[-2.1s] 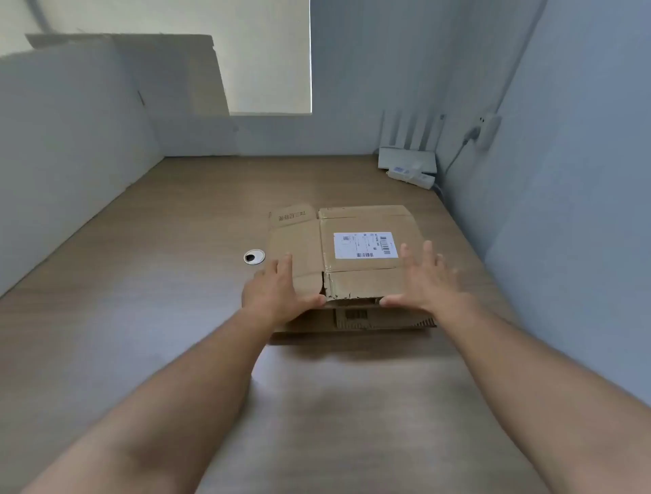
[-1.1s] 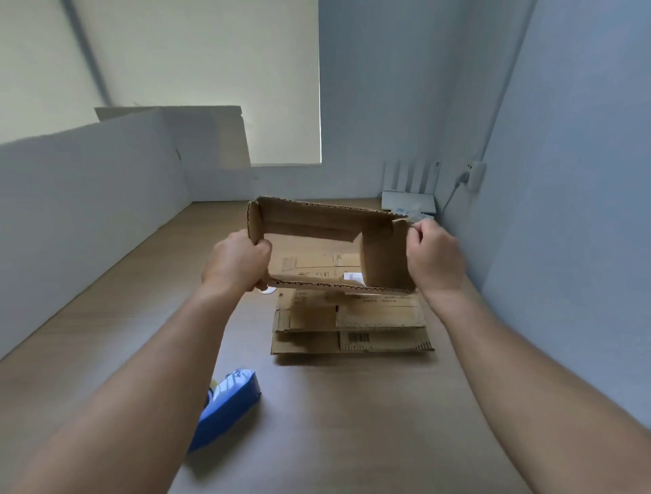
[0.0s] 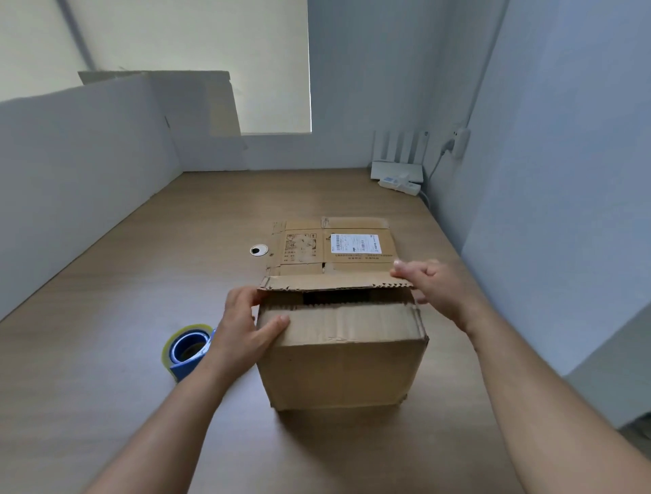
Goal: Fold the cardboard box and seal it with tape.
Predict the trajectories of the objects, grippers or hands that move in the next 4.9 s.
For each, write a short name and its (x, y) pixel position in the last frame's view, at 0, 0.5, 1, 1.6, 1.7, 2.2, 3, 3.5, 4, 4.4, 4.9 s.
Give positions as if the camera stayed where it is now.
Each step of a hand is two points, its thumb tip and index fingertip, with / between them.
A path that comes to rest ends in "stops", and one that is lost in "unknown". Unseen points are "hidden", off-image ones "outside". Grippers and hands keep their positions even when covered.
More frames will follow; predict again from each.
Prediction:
blue tape dispenser with yellowish tape roll: (193, 351) (193, 351) (193, 351) (193, 351) (193, 351) (189, 345) (298, 291) (308, 287) (294, 273) (294, 286) (292, 292)
left hand: (291, 315)/(272, 291) (283, 315)/(275, 287) (287, 311)/(278, 290) (282, 307)/(275, 290) (259, 308)/(247, 292) (216, 365)/(197, 357) (317, 310)/(302, 297) (310, 313)/(306, 297) (297, 318)/(291, 290) (285, 354)/(293, 303) (277, 358)/(291, 300)
right hand: (397, 261)/(394, 280) (395, 311)/(394, 280) (374, 312)/(379, 285) (367, 309)/(369, 283) (367, 311)/(369, 285) (367, 314)/(367, 284) (368, 307)/(372, 279) (339, 295)/(335, 285) (341, 283)/(322, 286) (332, 296)/(319, 284) (332, 299)/(328, 299)

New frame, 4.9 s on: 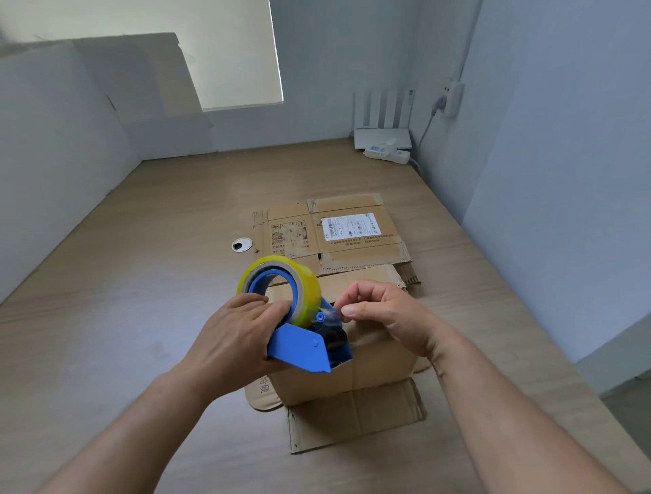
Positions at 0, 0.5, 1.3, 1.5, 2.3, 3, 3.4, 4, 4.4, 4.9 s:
small brown cardboard box: (354, 365) (354, 365) (354, 365) (354, 365) (354, 365) (354, 365) (354, 365) (354, 365) (354, 365) (352, 348)
blue tape dispenser with yellowish tape roll: (293, 316) (294, 312) (294, 300) (297, 297) (325, 305) (316, 300) (314, 305) (303, 309) (316, 304) (316, 307)
left hand: (283, 386)/(291, 317) (287, 387)/(292, 321) (305, 337)/(301, 287) (306, 331)/(299, 292) (361, 293)/(311, 299) (353, 285)/(311, 284) (355, 290)/(314, 290) (345, 294)/(304, 295) (358, 288)/(316, 293) (361, 289)/(323, 291)
right hand: (342, 311)/(336, 310) (339, 316)/(340, 308) (351, 283)/(352, 283) (350, 289)/(354, 283) (383, 274)/(381, 274) (427, 273)/(426, 273) (427, 278)/(422, 277) (417, 291)/(412, 292) (424, 287)/(418, 288) (416, 280)/(419, 306)

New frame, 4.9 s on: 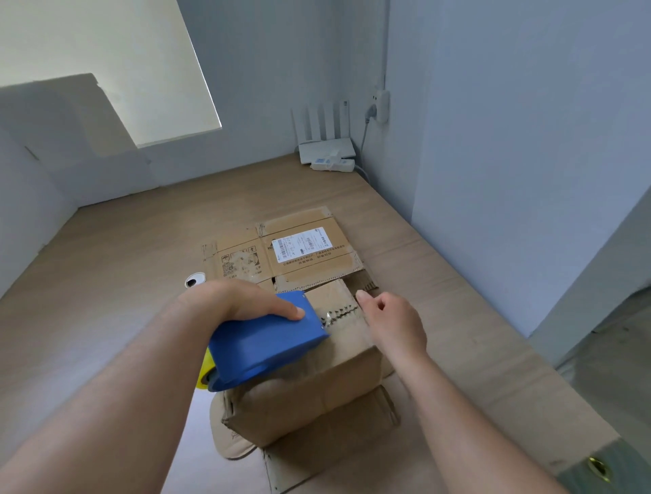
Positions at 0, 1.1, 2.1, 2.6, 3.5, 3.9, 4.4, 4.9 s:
small brown cardboard box: (307, 375) (290, 376) (300, 376) (293, 374) (291, 404) (281, 416) (275, 424) (272, 409)
blue tape dispenser with yellowish tape roll: (259, 342) (127, 419) (131, 434) (139, 438) (139, 438) (139, 438) (139, 438) (133, 433)
left hand: (306, 313)/(271, 322) (168, 388)/(148, 405) (156, 434)/(136, 437) (245, 348)/(202, 341) (259, 461)/(230, 425) (292, 465)/(224, 402) (295, 450)/(222, 401) (161, 447)/(130, 444)
right hand: (364, 291)/(371, 316) (348, 300)/(354, 320) (348, 298)/(356, 317) (349, 297)/(355, 319) (291, 304)/(322, 306) (242, 331)/(268, 285) (288, 441)/(273, 410) (298, 435)/(280, 389)

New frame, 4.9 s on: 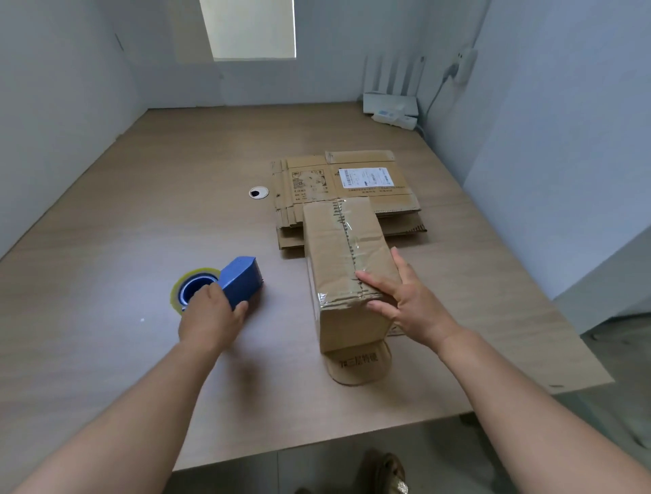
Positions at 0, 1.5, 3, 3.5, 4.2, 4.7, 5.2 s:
small brown cardboard box: (348, 280) (368, 283) (368, 283) (370, 276) (358, 276) (355, 273) (362, 278)
blue tape dispenser with yellowish tape roll: (216, 287) (329, 295) (280, 325) (277, 337) (237, 327) (238, 341) (238, 341)
left hand: (242, 298)/(216, 292) (352, 315)/(320, 292) (310, 301)/(278, 322) (308, 309)/(272, 328) (253, 329)/(237, 335) (340, 274)/(298, 262) (356, 294)/(327, 250)
right hand: (365, 304)/(356, 268) (373, 240)/(379, 247) (424, 265)/(430, 277) (411, 268)/(414, 279) (389, 269)/(397, 281) (353, 274)/(391, 274) (365, 298)/(391, 264)

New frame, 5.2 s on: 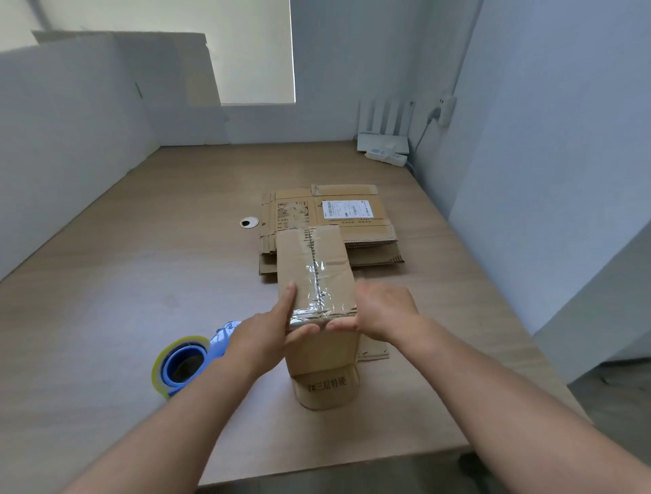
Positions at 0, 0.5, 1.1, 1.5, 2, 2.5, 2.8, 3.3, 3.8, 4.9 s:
small brown cardboard box: (319, 304) (318, 304) (321, 300) (331, 299) (357, 331) (365, 308) (344, 304) (332, 301) (321, 301) (349, 297)
blue tape dispenser with yellowish tape roll: (193, 362) (193, 362) (193, 362) (193, 362) (193, 362) (193, 362) (193, 362) (206, 354) (203, 351) (316, 293)
left hand: (316, 319)/(292, 276) (283, 339)/(294, 280) (304, 331)/(295, 282) (332, 342)/(301, 286) (316, 282)/(284, 262) (342, 306)/(304, 301) (332, 307)/(301, 304) (246, 340)/(211, 344) (231, 346)/(213, 361) (319, 304)/(306, 287)
right hand: (324, 324)/(356, 291) (376, 313)/(353, 278) (367, 335)/(358, 299) (321, 297)/(355, 278) (389, 339)/(367, 276) (390, 281)/(415, 282) (340, 305)/(357, 260) (338, 326)/(329, 280) (341, 325)/(331, 280) (356, 252)/(357, 255)

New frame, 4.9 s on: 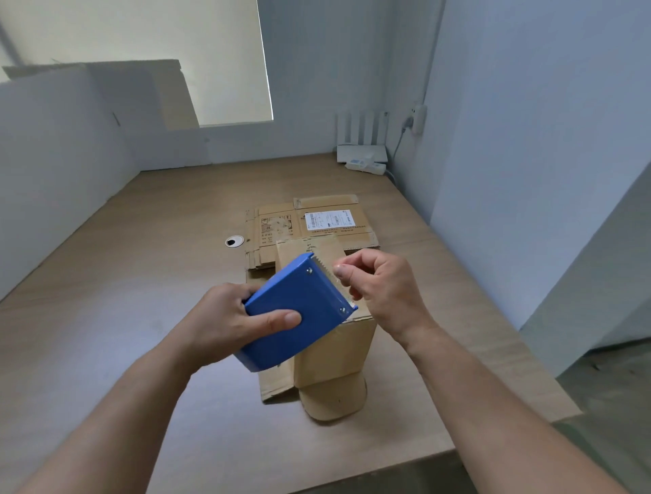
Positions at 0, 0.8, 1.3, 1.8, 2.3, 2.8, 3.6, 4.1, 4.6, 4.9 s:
small brown cardboard box: (331, 334) (331, 334) (331, 334) (311, 308) (304, 312) (291, 310) (307, 314) (310, 309) (305, 303) (303, 303)
blue tape dispenser with yellowish tape roll: (293, 313) (209, 346) (230, 351) (208, 356) (187, 369) (179, 387) stops
left hand: (299, 323)/(288, 305) (240, 322)/(209, 354) (260, 327)/(224, 346) (242, 328)/(208, 351) (218, 357)/(196, 367) (264, 307)/(244, 294) (304, 330)/(291, 286) (277, 349)/(292, 291) (290, 335)/(286, 284) (283, 344)/(262, 306)
right hand: (336, 266)/(336, 270) (387, 309)/(390, 316) (369, 314)/(381, 321) (352, 307)/(364, 318) (352, 302)/(359, 317) (333, 294)/(363, 285) (323, 332)/(319, 282) (345, 331)/(316, 292) (348, 348)/(335, 300) (332, 341)/(336, 302)

